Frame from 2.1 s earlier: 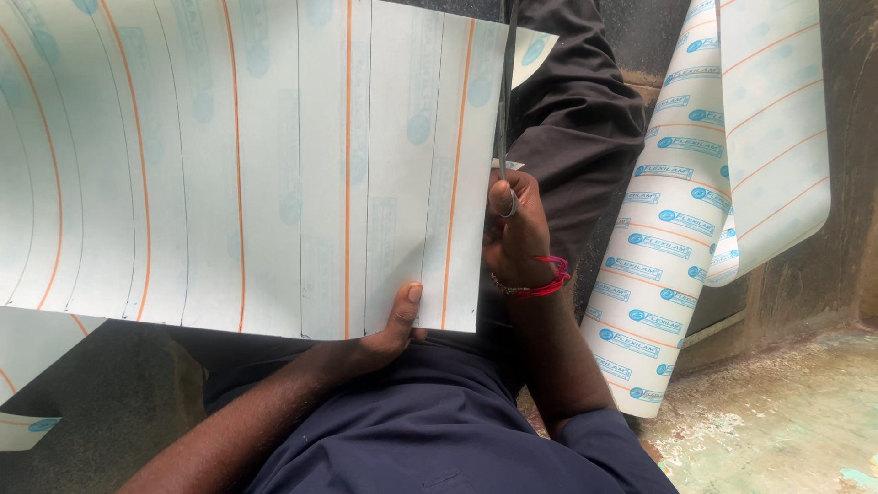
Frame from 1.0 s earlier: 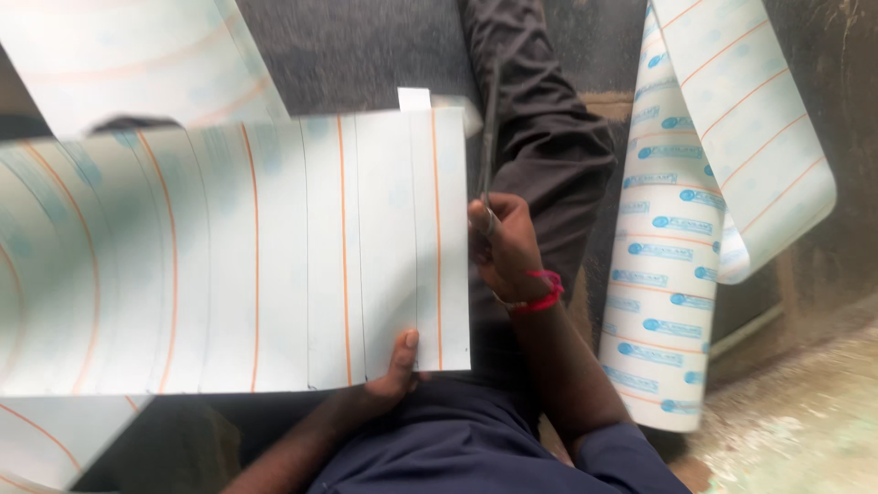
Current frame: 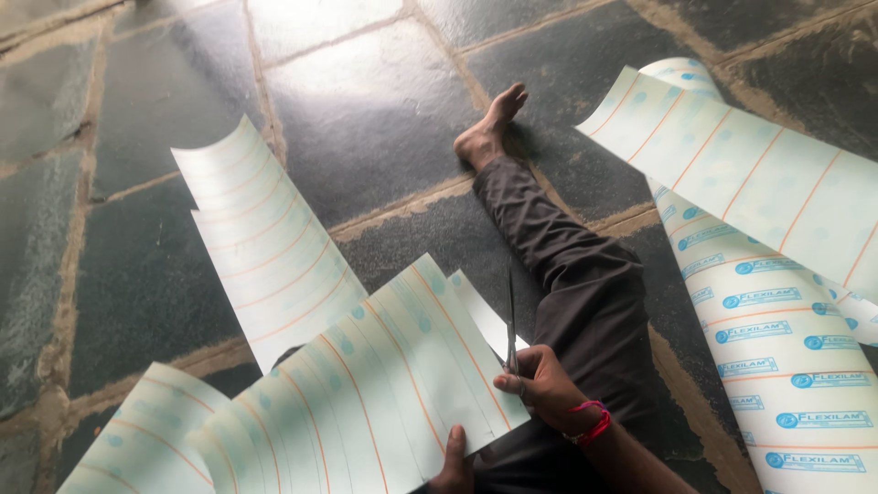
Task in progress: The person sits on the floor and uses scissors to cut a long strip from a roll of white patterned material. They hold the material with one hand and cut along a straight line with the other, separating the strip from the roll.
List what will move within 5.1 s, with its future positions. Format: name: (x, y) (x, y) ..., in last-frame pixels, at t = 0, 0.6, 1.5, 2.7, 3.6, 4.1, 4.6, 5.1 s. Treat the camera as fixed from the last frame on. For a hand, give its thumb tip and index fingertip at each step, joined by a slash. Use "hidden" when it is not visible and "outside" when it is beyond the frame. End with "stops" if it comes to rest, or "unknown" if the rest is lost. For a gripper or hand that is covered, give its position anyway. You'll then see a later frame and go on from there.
metal scissors: (512, 336) (517, 334) (492, 427) (490, 428) (486, 425) (488, 417) (489, 406) (494, 405)
large white sheet with orange lines: (359, 398) (359, 398) (292, 405) (330, 422) (323, 422) (328, 422) (335, 411) (340, 406)
left hand: (473, 433)/(482, 419) (463, 420)/(480, 432) (403, 395)/(439, 414) (424, 406)/(467, 423) (426, 412)/(466, 429) (442, 414)/(480, 438) (453, 417)/(486, 439) (460, 419)/(489, 439)
right hand: (498, 379)/(504, 389) (501, 379)/(507, 388) outside/(534, 488) (522, 488)/(526, 478) (507, 493)/(528, 478) (515, 488)/(503, 462) (517, 477)/(502, 459) (516, 479)/(514, 467)

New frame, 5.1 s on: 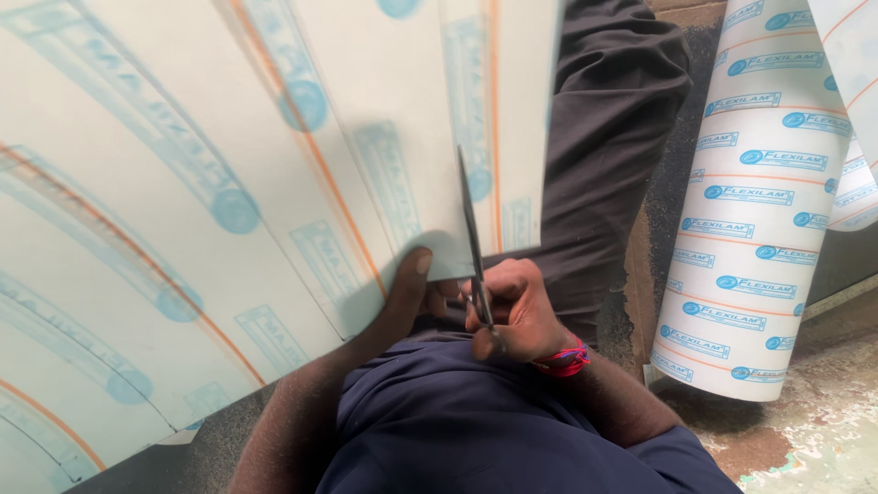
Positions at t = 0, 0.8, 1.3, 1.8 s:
metal scissors: (476, 254) (481, 242) (485, 229) (504, 218)
large white sheet with orange lines: (261, 192) (270, 189) (274, 189) (287, 184)
left hand: (423, 250)/(451, 278) (433, 265)/(453, 299) (435, 270)/(467, 286) (450, 276)/(479, 289)
right hand: (481, 351)/(475, 325) (479, 326)/(475, 314) (486, 295)/(476, 268) (514, 326)/(480, 276)

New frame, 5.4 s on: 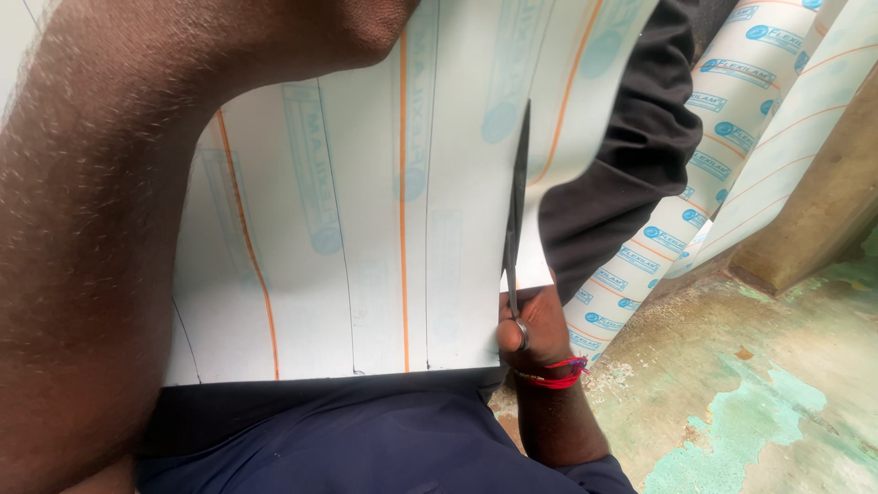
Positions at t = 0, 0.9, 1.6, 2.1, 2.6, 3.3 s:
metal scissors: (514, 226) (523, 207) (522, 182) (529, 170) (530, 147) (541, 113)
right hand: (510, 337)/(484, 265) (519, 315)/(482, 268) (508, 302)/(502, 289) (512, 290)/(507, 274) (514, 271)/(502, 261) (523, 253)/(491, 220)

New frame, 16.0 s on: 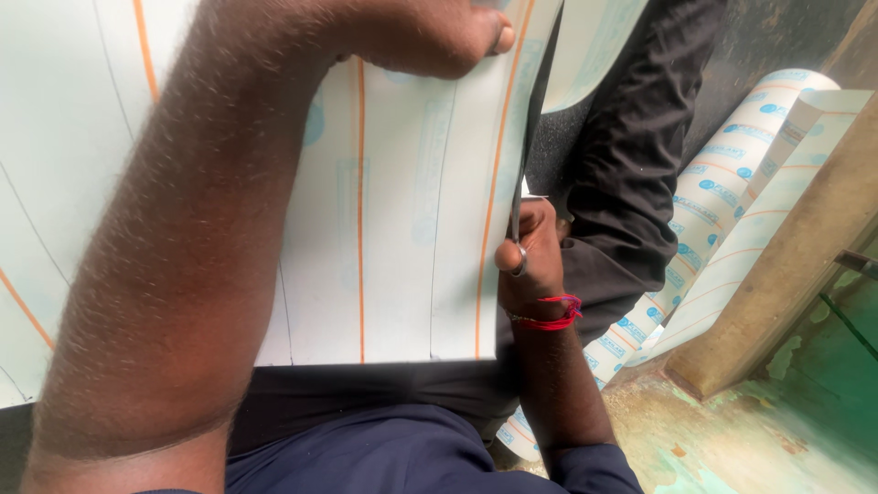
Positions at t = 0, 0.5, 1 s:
left hand: (465, 24)/(446, 26) (486, 35)/(455, 23) (481, 56)/(478, 8)
right hand: (512, 260)/(483, 237) (513, 246)/(486, 230) (513, 235)/(483, 218)

